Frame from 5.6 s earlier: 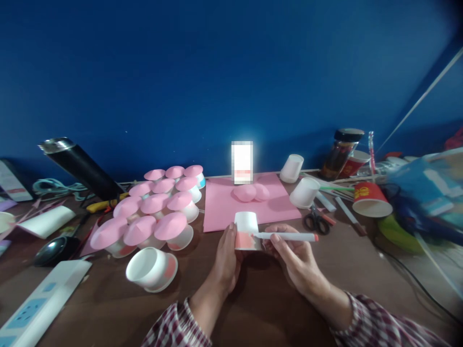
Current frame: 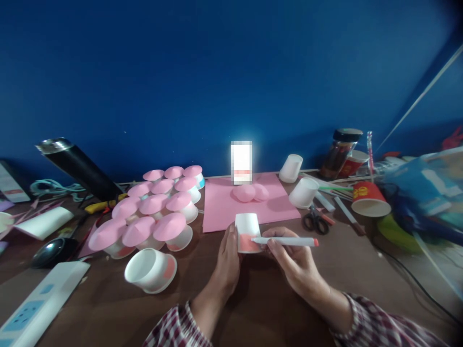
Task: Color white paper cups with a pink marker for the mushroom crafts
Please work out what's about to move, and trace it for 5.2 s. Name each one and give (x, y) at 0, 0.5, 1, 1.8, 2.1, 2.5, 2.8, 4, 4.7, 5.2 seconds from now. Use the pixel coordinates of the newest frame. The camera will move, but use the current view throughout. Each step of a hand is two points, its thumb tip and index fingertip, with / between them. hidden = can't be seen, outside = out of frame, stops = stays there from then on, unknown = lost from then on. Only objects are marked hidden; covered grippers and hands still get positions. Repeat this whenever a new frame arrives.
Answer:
left hand: (235, 232)/(239, 225) (246, 252)/(237, 233) (235, 239)/(232, 224) (233, 231)/(232, 224) (233, 231)/(233, 223) (233, 230)/(231, 225) (234, 231)/(231, 225) (234, 226)/(240, 219) (238, 226)/(242, 220) (236, 232)/(233, 224)
right hand: (271, 240)/(266, 238) (267, 244)/(263, 247) (273, 236)/(270, 235) (272, 238)/(269, 236) (271, 237)/(268, 235) (274, 233)/(271, 234) stops

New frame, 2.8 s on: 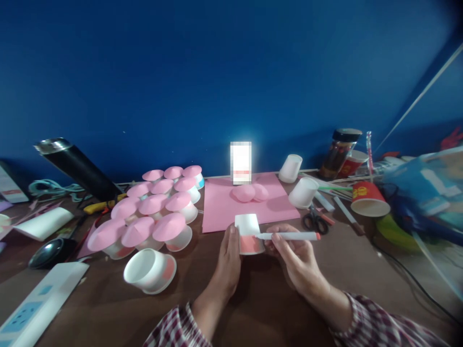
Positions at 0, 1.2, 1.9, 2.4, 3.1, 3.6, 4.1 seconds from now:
left hand: (233, 231)/(230, 225) (234, 226)/(240, 218) (238, 226)/(241, 220) (236, 231)/(232, 224) (238, 229)/(239, 223) stops

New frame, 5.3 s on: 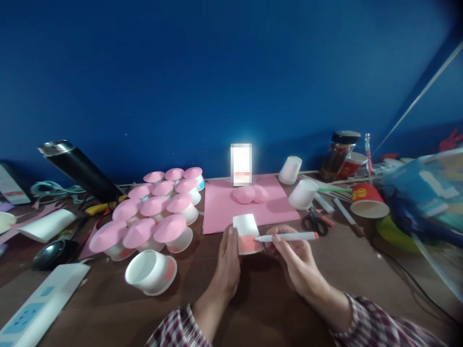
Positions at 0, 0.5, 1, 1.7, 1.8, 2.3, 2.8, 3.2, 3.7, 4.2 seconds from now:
white paper cup with pink patch: (247, 234) (245, 233) (242, 231) (240, 229) (240, 229) (239, 225) (239, 223) stops
pink marker with white barrel: (287, 237) (283, 240) (282, 238) (278, 238) (278, 237) (276, 237) (274, 237) stops
right hand: (273, 235)/(269, 238) (271, 236)/(267, 243) (274, 233)/(272, 250) (271, 232)/(270, 250) (271, 232)/(270, 251) (269, 232)/(269, 250) (268, 232)/(267, 251) (267, 231)/(267, 249) (266, 235)/(265, 249) (264, 235)/(264, 250)

